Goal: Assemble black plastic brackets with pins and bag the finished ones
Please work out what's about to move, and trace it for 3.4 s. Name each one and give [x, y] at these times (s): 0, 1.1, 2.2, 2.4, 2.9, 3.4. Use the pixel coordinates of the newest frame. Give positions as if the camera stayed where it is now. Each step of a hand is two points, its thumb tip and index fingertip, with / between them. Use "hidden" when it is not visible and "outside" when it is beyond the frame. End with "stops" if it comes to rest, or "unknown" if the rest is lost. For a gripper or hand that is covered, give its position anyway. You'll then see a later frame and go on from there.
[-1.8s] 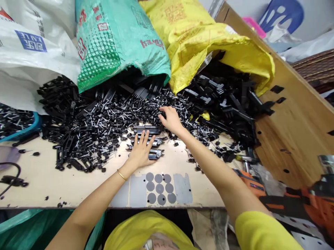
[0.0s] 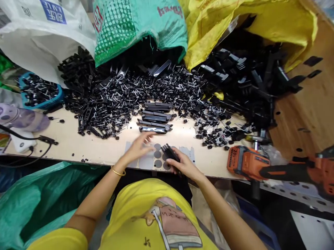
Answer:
bunch of long black plastic strips: [171, 154] [172, 146] [173, 145] [173, 146] [167, 147] [169, 147]
small black plastic bracket parts: hidden [85, 105] [154, 150] [155, 154] [155, 148] [160, 145]
left hand: [153, 146]/[154, 134] [95, 106]/[86, 101] [157, 154]/[157, 147] [158, 156]/[157, 148] [160, 146]/[161, 142] [163, 145]/[163, 141]
right hand: [169, 159]/[167, 150] [174, 150]/[173, 144] [174, 150]/[173, 144] [173, 151]/[172, 142] [169, 153]/[166, 142] [171, 152]/[166, 139]

